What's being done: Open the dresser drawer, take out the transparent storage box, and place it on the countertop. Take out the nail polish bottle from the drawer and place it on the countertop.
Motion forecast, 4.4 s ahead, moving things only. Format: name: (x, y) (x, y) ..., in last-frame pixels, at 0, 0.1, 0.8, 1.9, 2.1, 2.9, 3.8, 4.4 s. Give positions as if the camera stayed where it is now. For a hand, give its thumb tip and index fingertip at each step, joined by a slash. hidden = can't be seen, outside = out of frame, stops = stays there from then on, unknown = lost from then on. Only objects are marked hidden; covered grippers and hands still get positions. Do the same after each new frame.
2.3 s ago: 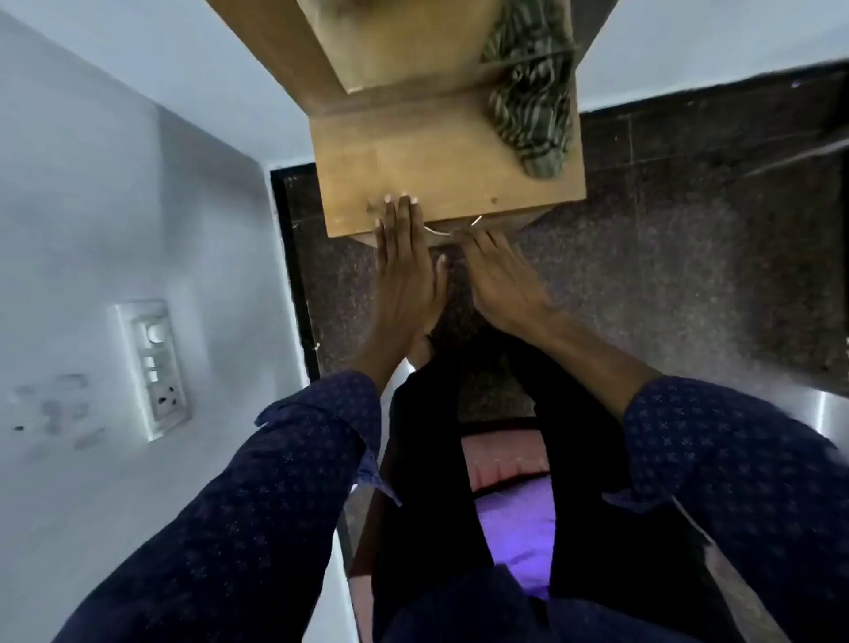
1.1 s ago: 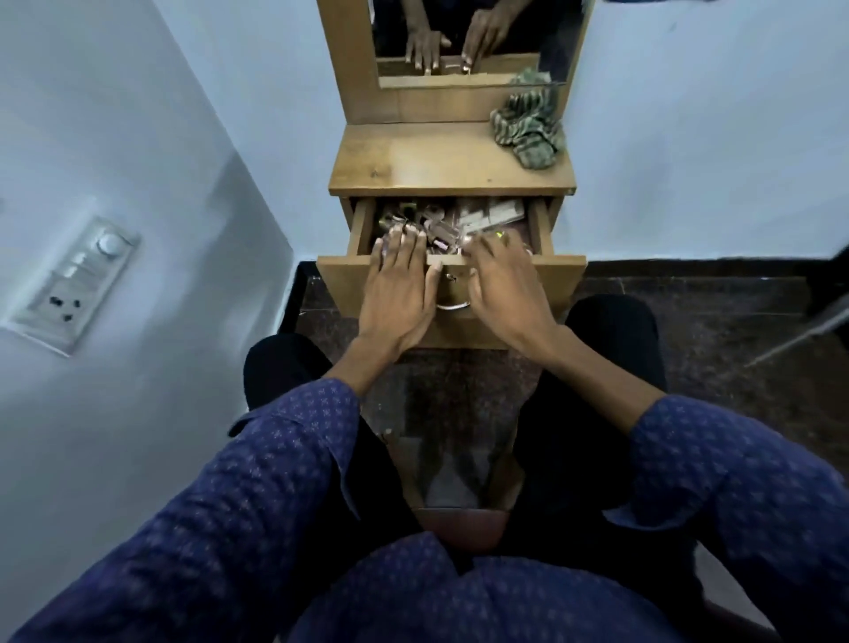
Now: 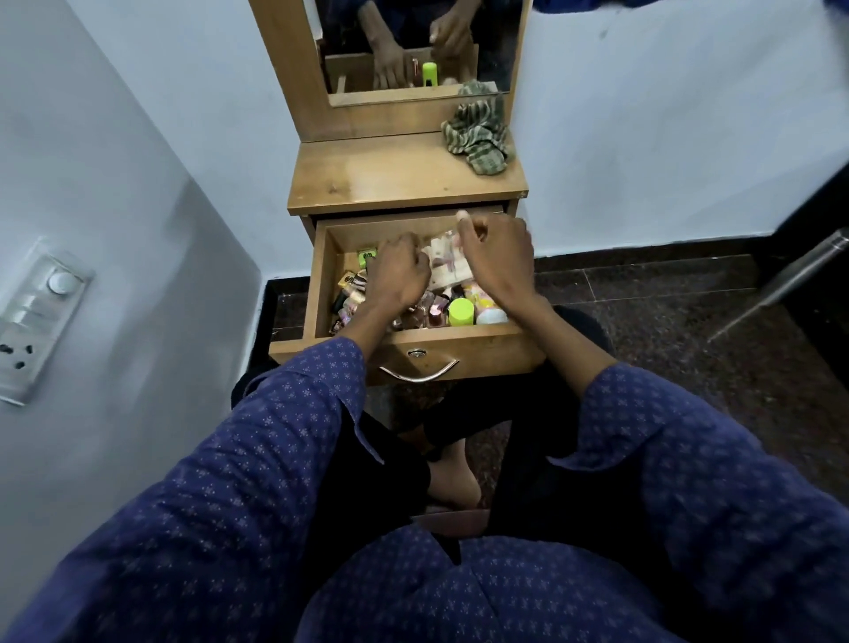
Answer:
transparent storage box: (451, 260) (451, 260) (465, 228) (389, 181) (385, 170) (316, 156) (315, 143) (310, 140)
left hand: (422, 256)/(419, 256) (427, 260)/(423, 264) (409, 259)/(402, 247) (321, 191)/(348, 195) (330, 189)/(347, 182) (304, 196)/(294, 179) (295, 170)/(290, 154) (353, 260)/(363, 251)
right hand: (465, 216)/(463, 251) (471, 223)/(468, 235) (485, 247)/(478, 231) (427, 197)/(437, 200) (428, 177)/(431, 199) (375, 184)/(363, 166) (353, 168)/(350, 148) (411, 245)/(407, 242)

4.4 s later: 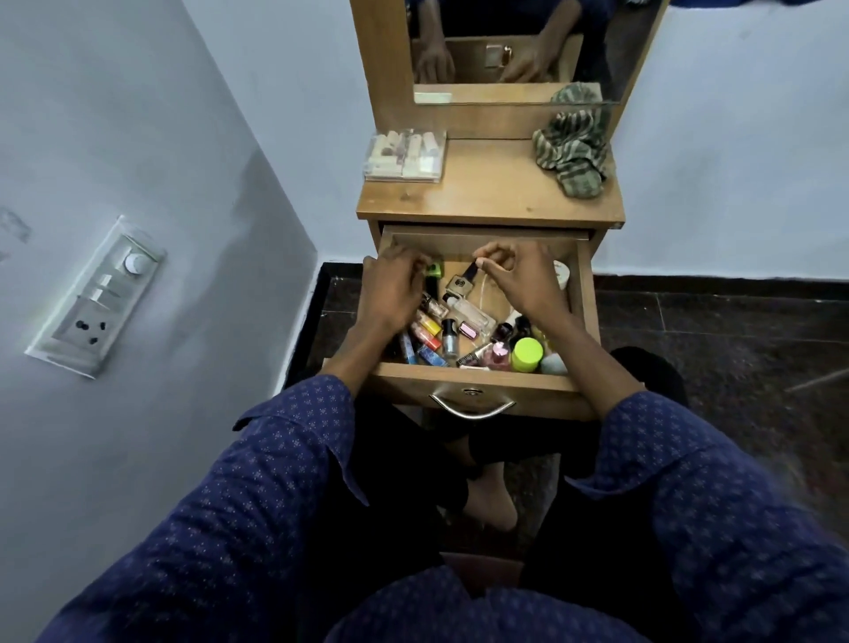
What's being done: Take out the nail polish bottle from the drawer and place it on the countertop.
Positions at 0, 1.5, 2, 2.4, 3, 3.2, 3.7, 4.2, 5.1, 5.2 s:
green nail polish bottle: (432, 276) hidden (444, 228) (450, 149) (449, 122) (452, 125) stops
beige nail polish bottle: (462, 282) (470, 281) (462, 243) (472, 160) (470, 128) stops
left hand: (417, 273)/(428, 264) (412, 289)/(428, 265) (448, 231)/(430, 220) (456, 146)/(436, 146) (457, 116)/(440, 117) (457, 122)/(444, 121) (451, 146)/(439, 140) (453, 277)/(449, 272) (452, 280)/(440, 304) (437, 268)/(438, 289)
right hand: (480, 265)/(476, 261) (475, 283)/(479, 275) (465, 242)/(472, 230) (472, 152)/(479, 142) (471, 115)/(478, 117) (472, 116)/(482, 120) (485, 147)/(484, 142) (484, 266)/(486, 270) (474, 336)/(479, 318) (479, 331)/(483, 317)

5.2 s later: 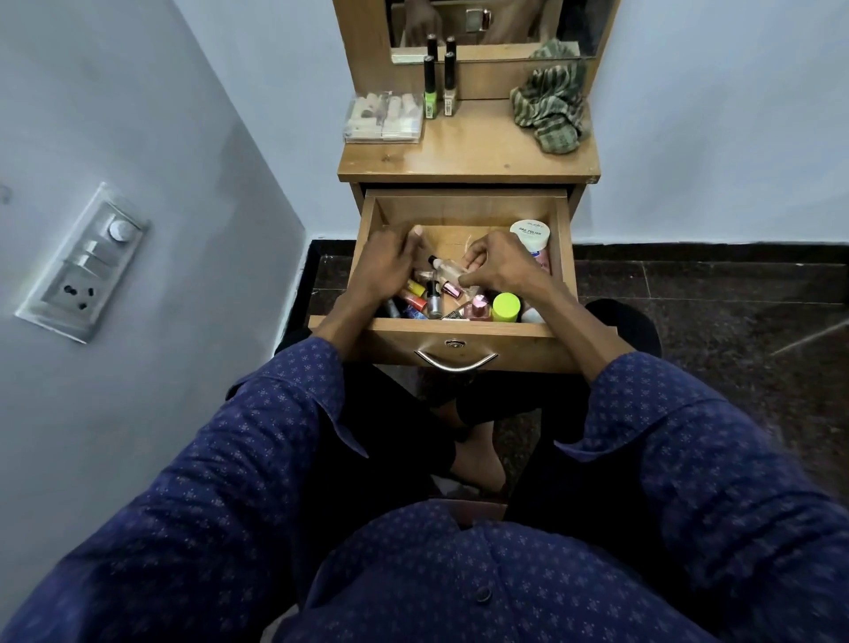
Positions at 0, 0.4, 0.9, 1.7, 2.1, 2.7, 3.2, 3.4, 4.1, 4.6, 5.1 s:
clear perfume bottle: (451, 270) (478, 226) (482, 224) (476, 235) (459, 246) (465, 242) (461, 241) (458, 227) (476, 84) (475, 89) (476, 82)
metallic pink cap: (451, 289) (451, 289) (451, 289) (462, 269) (428, 212) (447, 222) (444, 221) (444, 203) (478, 41) (477, 50) (477, 50)
left hand: (419, 226)/(421, 249) (417, 239)/(419, 238) (435, 298)/(441, 280) (455, 276)/(461, 262) (426, 221)/(422, 212) (438, 231)/(446, 212) (443, 228)/(439, 212) (447, 206)/(447, 188) (452, 125)/(459, 96) (450, 129)/(455, 97) (478, 234)/(480, 233)
right hand: (463, 290)/(466, 277) (483, 238)/(488, 235) (483, 230)/(494, 229) (479, 248)/(490, 237) (469, 265)/(472, 247) (472, 255)/(473, 242) (468, 255)/(470, 242) (469, 242)/(470, 226) (475, 89)/(481, 73) (479, 101)/(491, 76) (487, 218)/(493, 218)

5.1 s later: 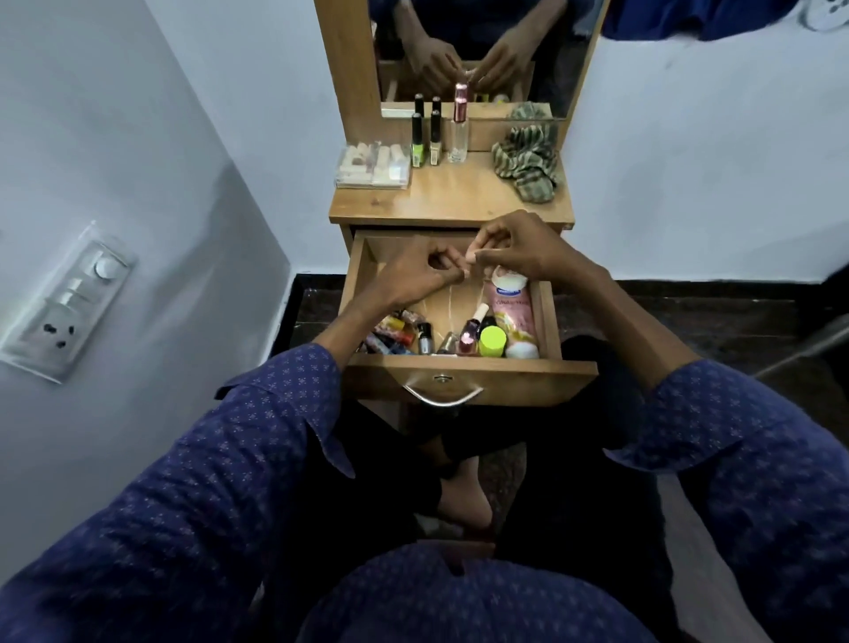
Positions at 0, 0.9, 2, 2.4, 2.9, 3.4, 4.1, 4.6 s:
pink perfume bottle: (467, 343) (464, 328) (426, 196) (419, 154) stops
neon green bottle: (492, 341) (492, 339) (466, 201) (452, 154) (443, 150) stops
left hand: (464, 275)/(465, 273) (464, 349)/(469, 332) (432, 196)/(419, 163) (430, 144)/(400, 122) (426, 148)/(407, 124) (419, 216)/(405, 202) (373, 303)/(377, 291) (383, 304)/(373, 297)
right hand: (472, 260)/(478, 260) (491, 347)/(486, 330) (467, 210)/(479, 186) (446, 157)/(460, 140) (434, 153)/(453, 131) (451, 219)/(459, 211) (411, 327)/(412, 313) (413, 323)/(420, 312)

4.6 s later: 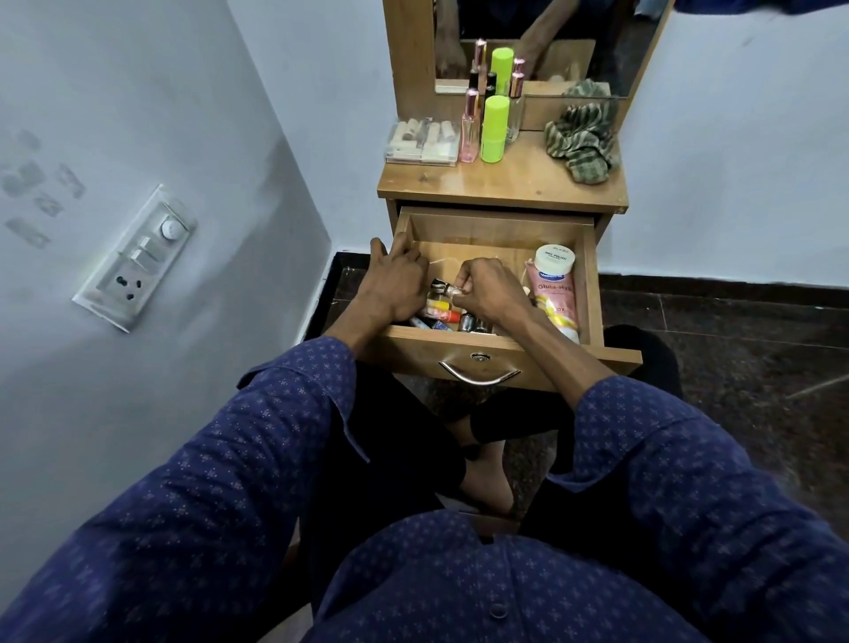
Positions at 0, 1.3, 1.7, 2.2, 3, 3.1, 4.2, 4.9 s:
gold nail polish bottle: hidden (421, 243) (423, 234) (392, 152) stops
clear black-capped nail polish bottle: (446, 290) (449, 251) (448, 235) (426, 147) (416, 153) stops
yellow lip balm tube: (436, 304) (436, 304) (436, 304) (436, 304) (436, 304) (436, 304) (435, 253) (443, 186)
red lip balm tube: (442, 314) (442, 314) (442, 314) (442, 314) (442, 314) (442, 314) (452, 275) (468, 190)
left hand: (425, 280)/(414, 274) (414, 250)/(413, 228) (434, 251)/(422, 242) (395, 166)/(387, 158) (394, 208)/(394, 196) (416, 236)/(417, 231) (428, 258)/(430, 247) (448, 192)/(437, 166)
right hand: (453, 302)/(459, 291) (456, 264)/(463, 255) (452, 252)/(455, 238) (423, 168)/(435, 154) (432, 207)/(440, 206) (436, 240)/(441, 245) (463, 283)/(458, 273) (466, 208)/(475, 208)

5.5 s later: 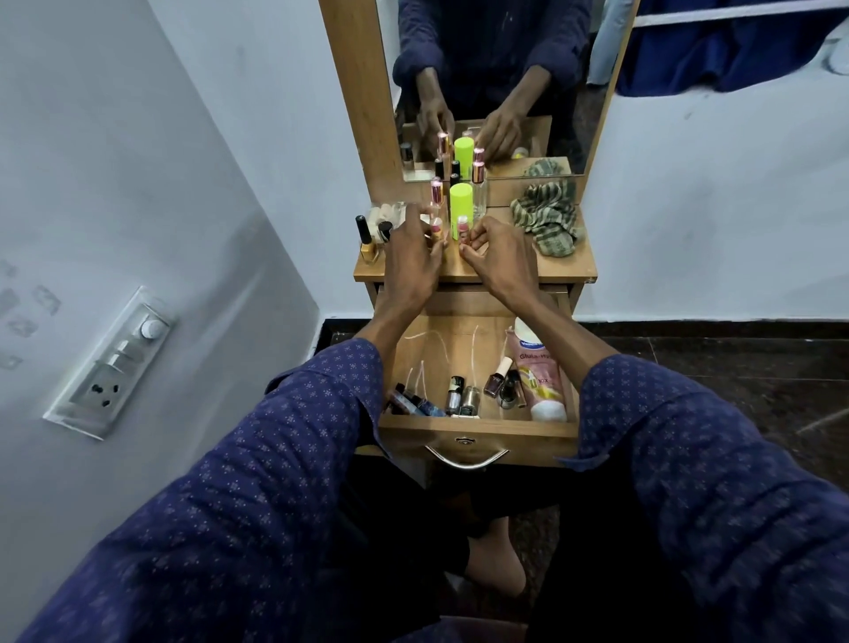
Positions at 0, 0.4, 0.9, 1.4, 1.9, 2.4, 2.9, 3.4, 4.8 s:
silver nail polish bottle: (455, 395) (455, 395) (455, 395) (455, 395) (449, 384) (443, 345) (442, 338) (419, 271) (408, 245)
dark glitter nail polish bottle: (470, 400) (470, 400) (470, 400) (470, 400) (464, 394) (473, 350) (469, 335) (460, 284) (421, 240)
left hand: (445, 236)/(431, 215) (443, 248)/(430, 218) (458, 342)/(453, 339) (457, 378)/(451, 376) (450, 364)/(447, 359) (435, 335)/(438, 329) (435, 331)/(432, 324) (424, 259)/(415, 258) (407, 269)/(408, 268)
right hand: (461, 249)/(469, 242) (454, 253)/(466, 240) (462, 346)/(469, 347) (464, 392)/(477, 387) (454, 410)/(461, 389) (474, 333)/(489, 330) (473, 353)/(479, 330) (454, 294)/(473, 274) (425, 272)/(419, 268)

